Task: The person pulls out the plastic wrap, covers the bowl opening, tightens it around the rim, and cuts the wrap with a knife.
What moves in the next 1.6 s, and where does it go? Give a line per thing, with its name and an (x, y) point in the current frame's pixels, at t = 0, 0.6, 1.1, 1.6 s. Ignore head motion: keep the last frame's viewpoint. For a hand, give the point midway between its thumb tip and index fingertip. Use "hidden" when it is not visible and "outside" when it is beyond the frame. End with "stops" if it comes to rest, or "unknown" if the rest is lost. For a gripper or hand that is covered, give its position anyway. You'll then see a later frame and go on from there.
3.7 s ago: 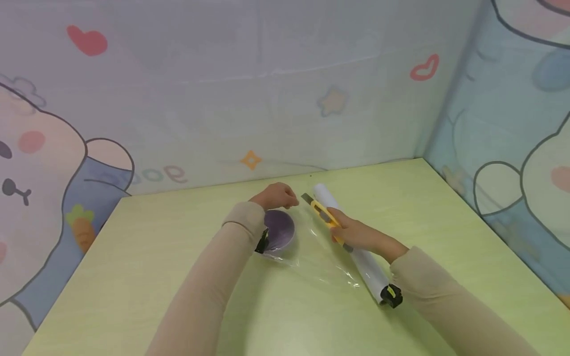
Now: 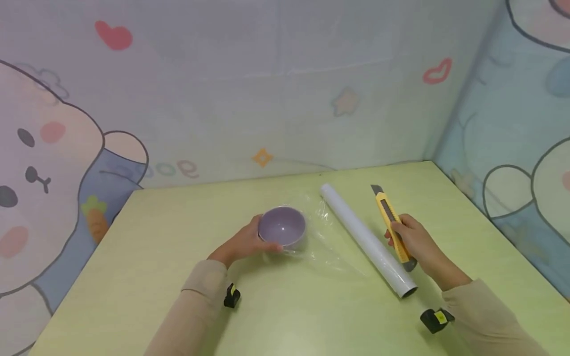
yellow utility knife: (395, 229) (410, 231) (411, 236) (413, 243)
right hand: (382, 220) (398, 225) (400, 228) unknown

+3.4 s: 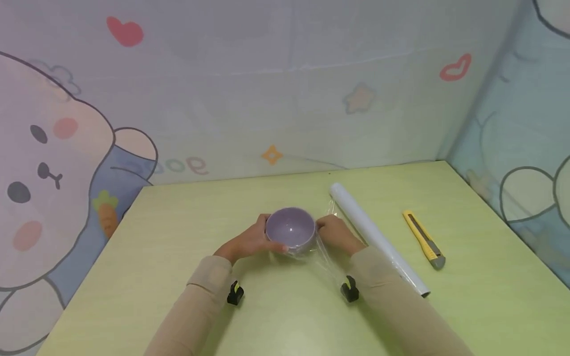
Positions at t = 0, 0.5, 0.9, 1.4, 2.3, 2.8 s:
clear plastic wrap sheet: (310, 241) (310, 243) (304, 239) (302, 238) (299, 231) (294, 229)
right hand: (314, 228) (318, 233) (318, 252) (324, 253) (321, 229) (311, 216)

